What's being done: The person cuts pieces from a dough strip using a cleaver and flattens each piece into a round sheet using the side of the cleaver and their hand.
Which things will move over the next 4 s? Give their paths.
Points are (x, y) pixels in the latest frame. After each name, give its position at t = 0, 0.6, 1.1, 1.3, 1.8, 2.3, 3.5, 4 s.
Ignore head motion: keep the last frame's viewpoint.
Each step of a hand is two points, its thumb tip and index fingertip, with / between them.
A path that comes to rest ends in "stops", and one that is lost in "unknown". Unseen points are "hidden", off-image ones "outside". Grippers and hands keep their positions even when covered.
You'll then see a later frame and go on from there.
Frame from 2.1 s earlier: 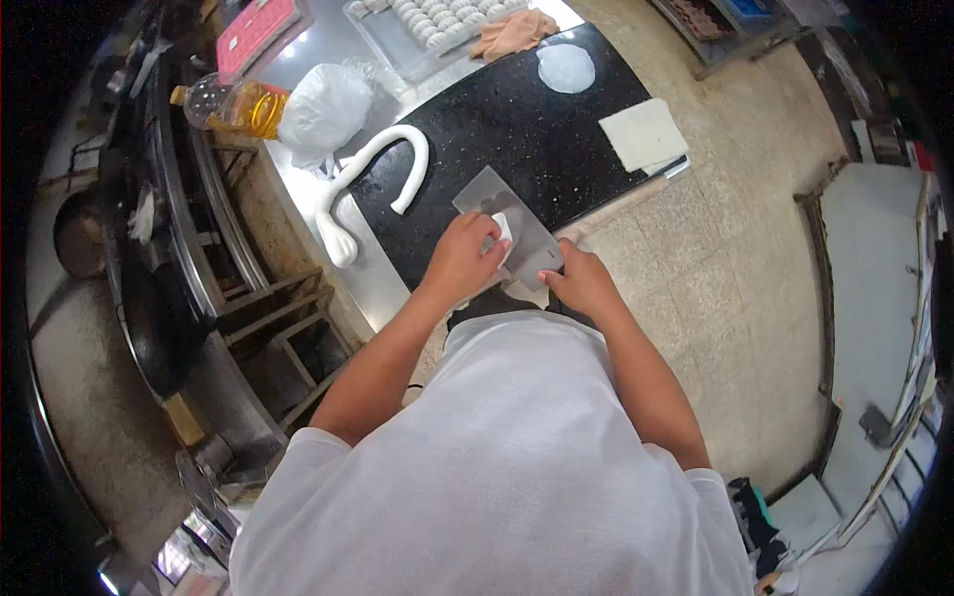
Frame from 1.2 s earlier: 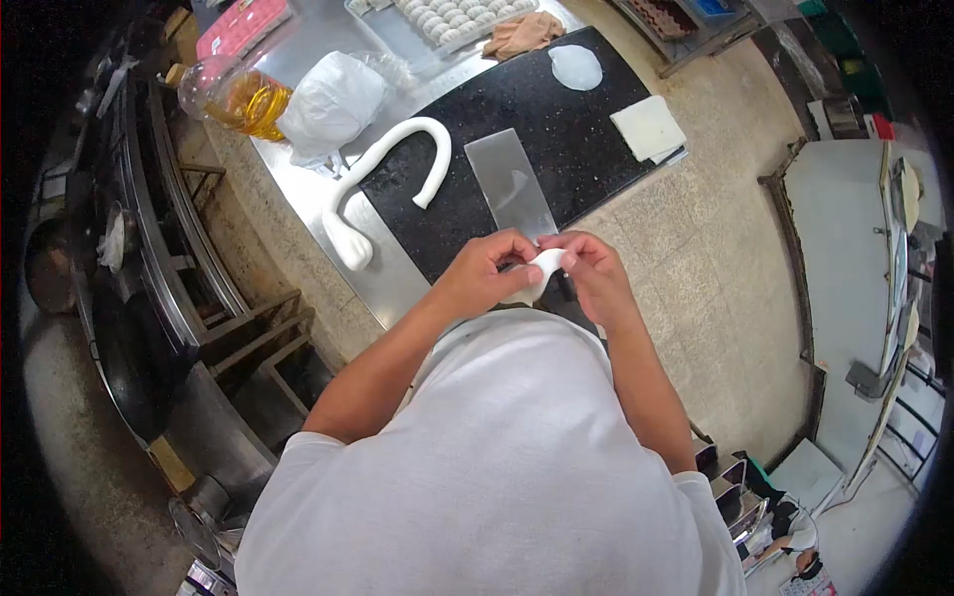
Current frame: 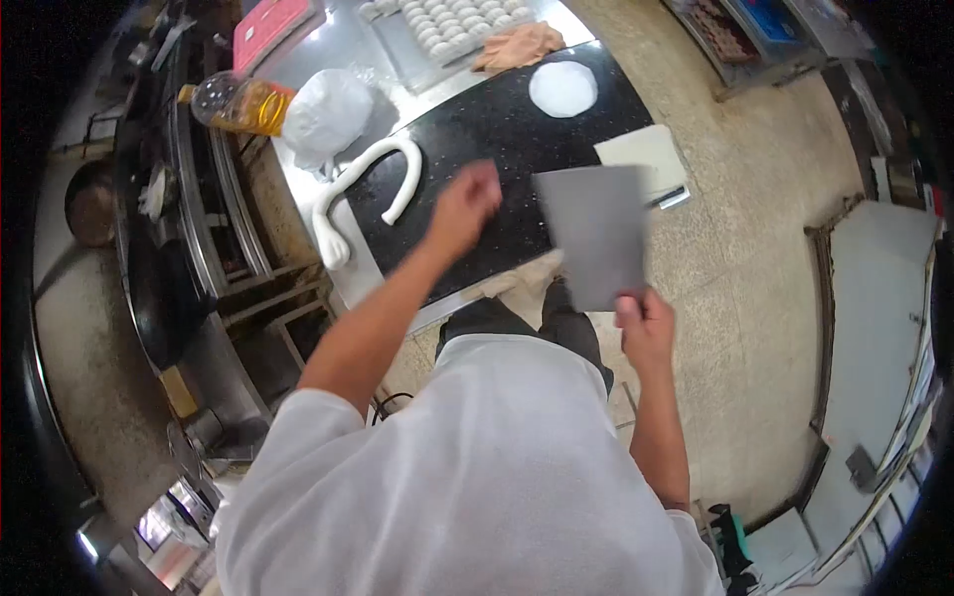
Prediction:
steel cleaver with black handle: (599, 246) (470, 240) (440, 268) (512, 304) (627, 207) (507, 268) (494, 297) (503, 299)
white dough piece: hidden hidden (369, 199) (385, 205) (428, 221) (474, 240) stops
left hand: (497, 191)/(492, 173) (394, 221)/(386, 207) (369, 204)/(370, 211) (443, 274)/(438, 254) (528, 240)/(538, 195) (527, 247)/(549, 204) (513, 305)/(547, 277) (518, 310)/(552, 281)
right hand: (617, 296)/(618, 296) (493, 293)/(502, 286) (477, 313)/(485, 309) (527, 357)/(539, 357) (622, 238)/(618, 251) (514, 279)/(531, 285) (489, 329)/(529, 313) (496, 332)/(531, 319)

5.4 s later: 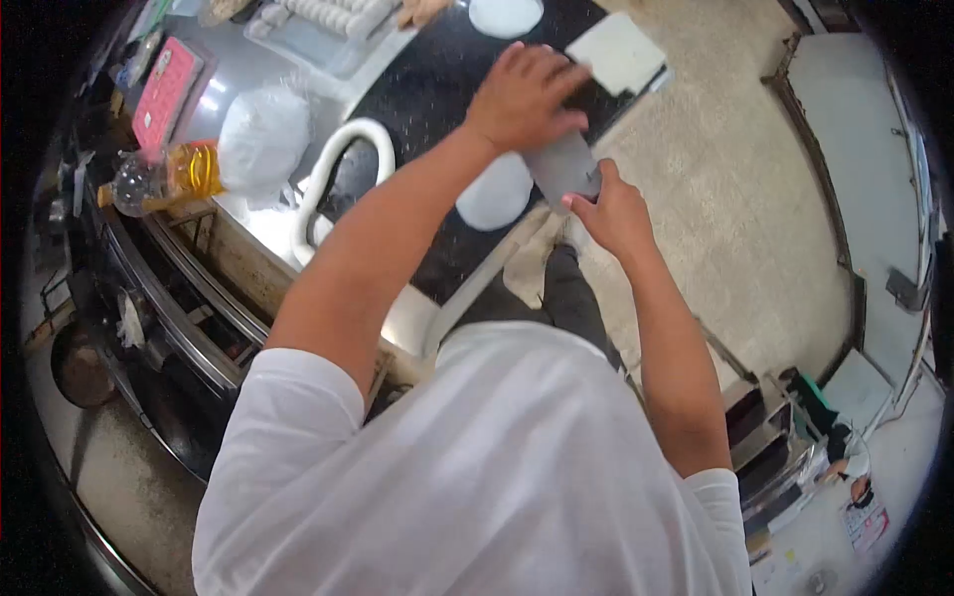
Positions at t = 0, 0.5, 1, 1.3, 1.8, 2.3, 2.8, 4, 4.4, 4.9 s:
steel cleaver with black handle: (559, 164) (560, 197) (541, 208) (622, 142) (586, 113) (417, 241) (707, 150) (535, 208) (536, 227) (547, 223)
long white dough strip: (322, 168) (322, 168) (322, 168) (322, 168) (306, 201) (302, 211) (311, 195) stops
white dough piece: (493, 194) (491, 186) (505, 161) (484, 17) stops
white dough piece: hidden hidden hidden hidden hidden (395, 208) hidden (475, 202) stops
left hand: (581, 127)/(586, 68) (496, 177)/(488, 156) (494, 117)/(482, 92) (466, 32)/(441, 28) (389, 189)/(370, 183) (362, 243)/(358, 227) (535, 201)/(527, 149) (546, 210)/(575, 166) (550, 237)/(578, 193) (562, 233)/(591, 193)
right hand: (568, 199)/(599, 174) (579, 259)/(602, 246) (576, 232)/(585, 209) (665, 189)/(671, 183) (604, 162)/(605, 164) (479, 271)/(488, 266) (704, 210)/(693, 210) (543, 240)/(568, 221) (542, 257)/(568, 228) (554, 262)/(583, 230)

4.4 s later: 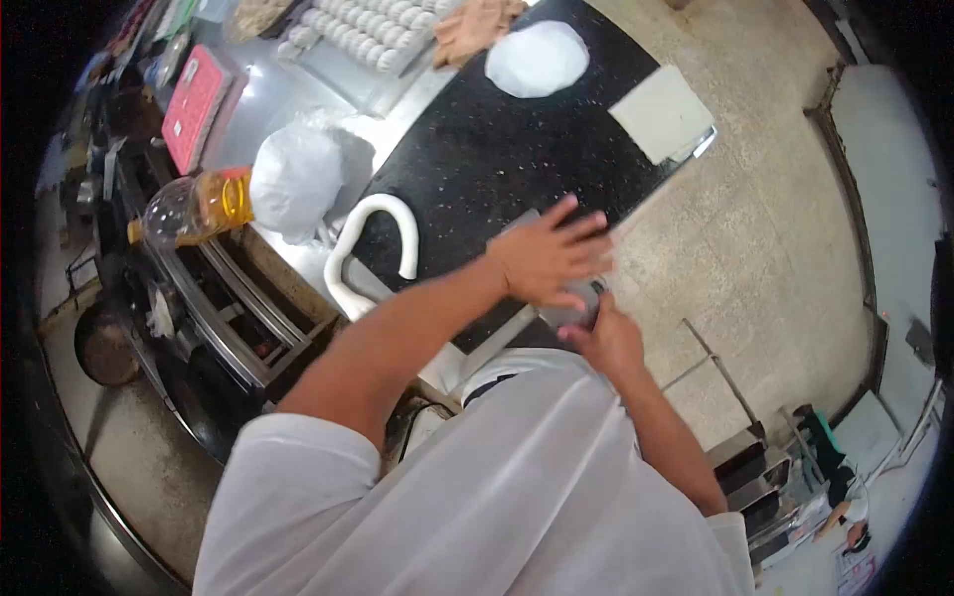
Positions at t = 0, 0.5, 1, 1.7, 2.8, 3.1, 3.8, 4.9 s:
steel cleaver with black handle: (563, 291) (575, 288) (587, 287) (594, 237) (598, 271) (580, 214) (515, 251) (529, 234)
white dough piece: (508, 242) (508, 242) (508, 242) (508, 242) (547, 224) (540, 217) (501, 241) (510, 316)
left hand: (575, 306)/(607, 263) (587, 302)/(620, 264) (598, 292)/(625, 250) (620, 227)/(642, 176) (536, 244)/(531, 222) (532, 244)/(530, 219) (484, 272)/(475, 250) (464, 329)/(474, 301)
right hand: (566, 320)/(595, 290) (576, 325)/(609, 293) (581, 330)/(616, 295) (603, 275)/(634, 240) (607, 332)/(630, 319) (613, 272)/(634, 258) (545, 300)/(566, 280) (509, 339)/(527, 330)

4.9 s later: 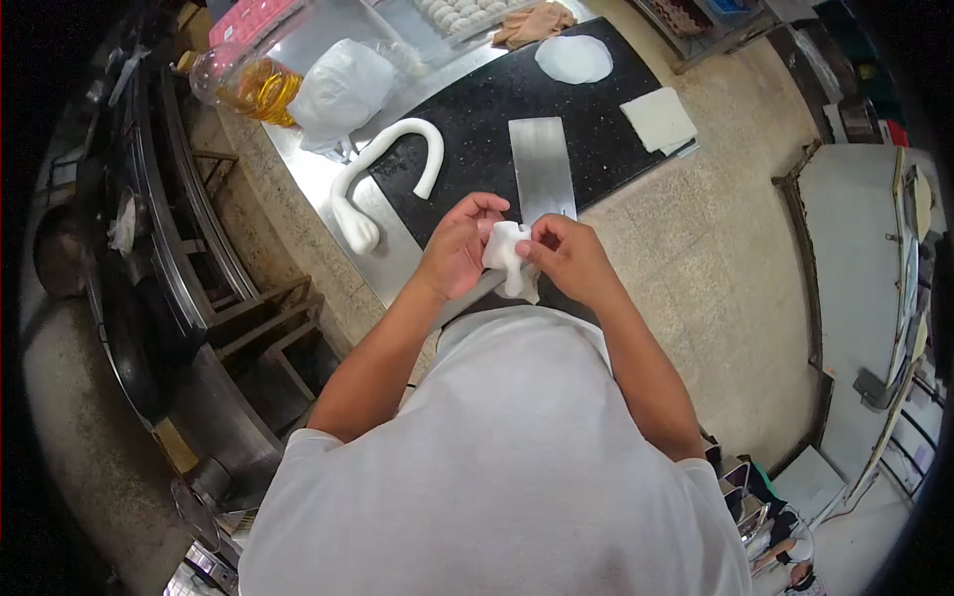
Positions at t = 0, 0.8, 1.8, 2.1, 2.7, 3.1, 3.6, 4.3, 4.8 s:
steel cleaver with black handle: (543, 174) (543, 174) (544, 179) (550, 182) (455, 216) (534, 245) (655, 145) (553, 221) (550, 216)
white dough piece: (508, 253) (575, 80) (551, 78) stops
white dough piece: hidden hidden hidden hidden (417, 188) hidden hidden (528, 212) (528, 212)
left hand: (486, 223)/(499, 203) (570, 53)/(565, 40) (447, 213)/(439, 221) (427, 202)/(408, 192) (418, 193)/(412, 180) (440, 211)/(420, 229) (573, 200)/(575, 157) (584, 196)/(599, 155) (572, 213)/(599, 179)
right hand: (519, 251)/(534, 249) (621, 257)/(622, 262) (559, 240)/(576, 226) (551, 248)/(564, 243) (507, 261)/(511, 251) (570, 302)/(580, 295) (663, 173)/(657, 187) (568, 235)/(577, 241) (557, 239)/(580, 227)

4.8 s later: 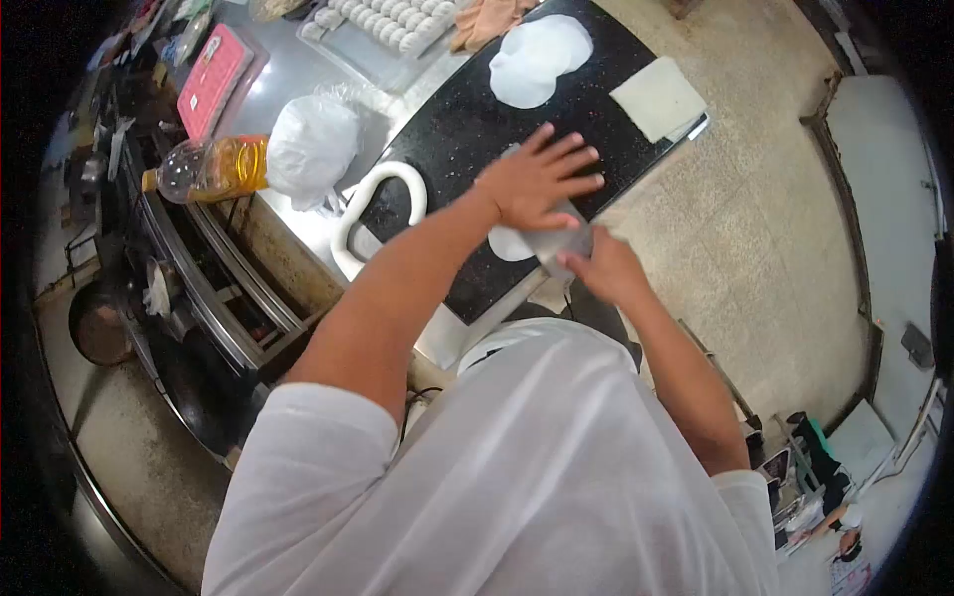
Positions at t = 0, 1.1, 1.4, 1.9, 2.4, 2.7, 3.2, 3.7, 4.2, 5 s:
steel cleaver with black handle: (552, 235) (558, 276) (569, 217) (578, 218) (590, 231) (545, 271) (582, 240) (550, 181) (627, 222) (570, 201)
white dough piece: (510, 243) (510, 243) (510, 243) (510, 243) (510, 243) (510, 243) (510, 243) (519, 207) (498, 67) (488, 67)
left hand: (574, 230)/(599, 185) (573, 272)/(598, 228) (593, 202)/(610, 154) (603, 203)/(622, 154) (622, 221)/(644, 171) (564, 267)/(584, 215) (592, 197)/(573, 159) (522, 219)/(514, 193) (484, 58)/(470, 42) (425, 221)/(405, 215)
right hand: (562, 261)/(588, 239) (566, 309)/(589, 282) (582, 248)/(612, 223) (588, 245)/(616, 214) (602, 259)/(627, 232) (553, 304)/(578, 277) (572, 300)/(605, 286) (571, 246)/(590, 235) (665, 270)/(674, 258) (578, 263)/(583, 263)

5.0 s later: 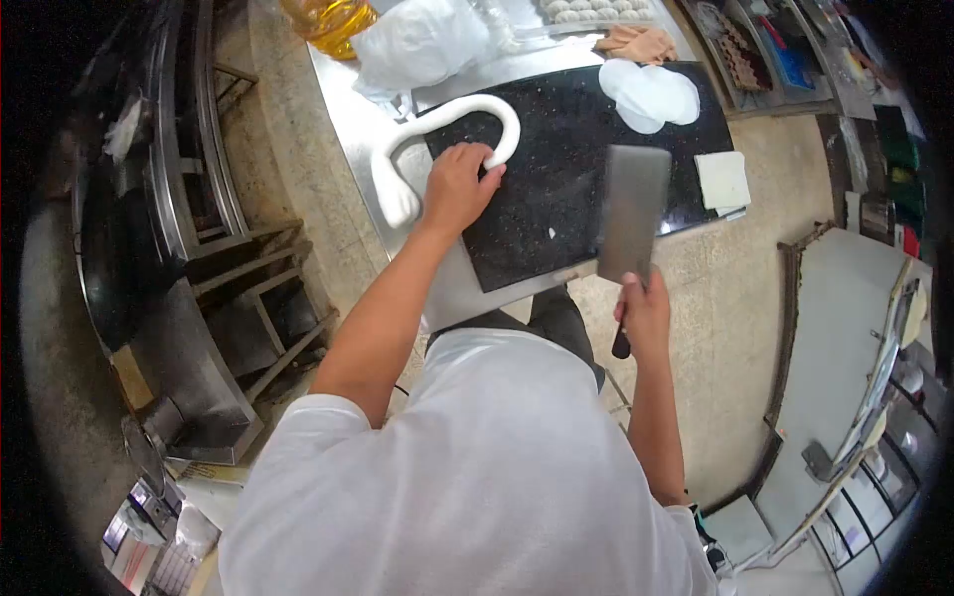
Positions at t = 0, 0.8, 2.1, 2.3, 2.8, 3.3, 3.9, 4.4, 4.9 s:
steel cleaver with black handle: (634, 221) (666, 295) (579, 255) (585, 242) (588, 242) (596, 240) (572, 278) (581, 271) (625, 239)
left hand: (499, 171)/(485, 155) (558, 254)/(570, 219) (587, 270)/(624, 250) (606, 246)/(642, 224) (613, 244)/(648, 219) (623, 240)/(656, 214) (603, 279)/(632, 247) (614, 267)/(648, 235) (659, 214)/(679, 173)
right hand: (628, 274)/(627, 275) (658, 347)/(657, 344) (572, 286)/(594, 279) (580, 271)/(606, 264) (580, 280)/(609, 270) (583, 273)/(614, 262) (569, 314)/(591, 294) (573, 303)/(595, 289) (602, 281)/(632, 283)

